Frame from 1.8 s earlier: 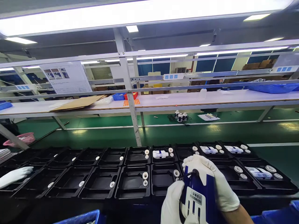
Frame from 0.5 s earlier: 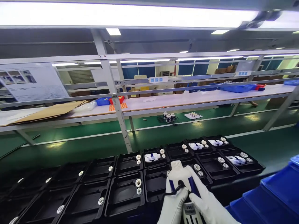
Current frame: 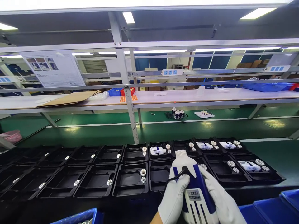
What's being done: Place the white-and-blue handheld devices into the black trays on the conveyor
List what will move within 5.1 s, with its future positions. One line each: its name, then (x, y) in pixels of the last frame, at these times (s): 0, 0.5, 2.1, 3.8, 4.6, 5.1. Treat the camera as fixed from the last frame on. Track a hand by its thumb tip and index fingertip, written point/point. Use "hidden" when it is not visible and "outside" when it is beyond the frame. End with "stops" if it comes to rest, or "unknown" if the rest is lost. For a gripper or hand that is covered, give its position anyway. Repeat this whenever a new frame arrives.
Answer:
white-and-blue handheld device: (192, 188) (198, 201) (203, 204) (189, 200) (215, 211) (214, 198)
left hand: (187, 173)/(188, 165) (211, 210)/(201, 185) (196, 201)/(200, 185) (182, 213)/(173, 187) (197, 160)/(190, 170) (213, 205)/(211, 189)
right hand: (206, 183)/(197, 166) (206, 179)/(196, 162) (204, 164)/(191, 158) (190, 159)/(177, 167) (203, 169)/(188, 186) (222, 159)/(200, 162)

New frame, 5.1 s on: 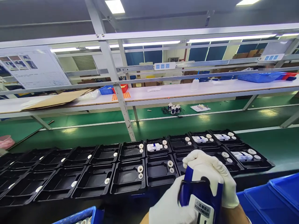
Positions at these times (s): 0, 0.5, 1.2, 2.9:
white-and-blue handheld device: (201, 196) (184, 183) (175, 179) (175, 194)
left hand: (199, 205)/(200, 186) (202, 202)/(190, 170) (183, 196)/(170, 164) (166, 206)/(177, 173)

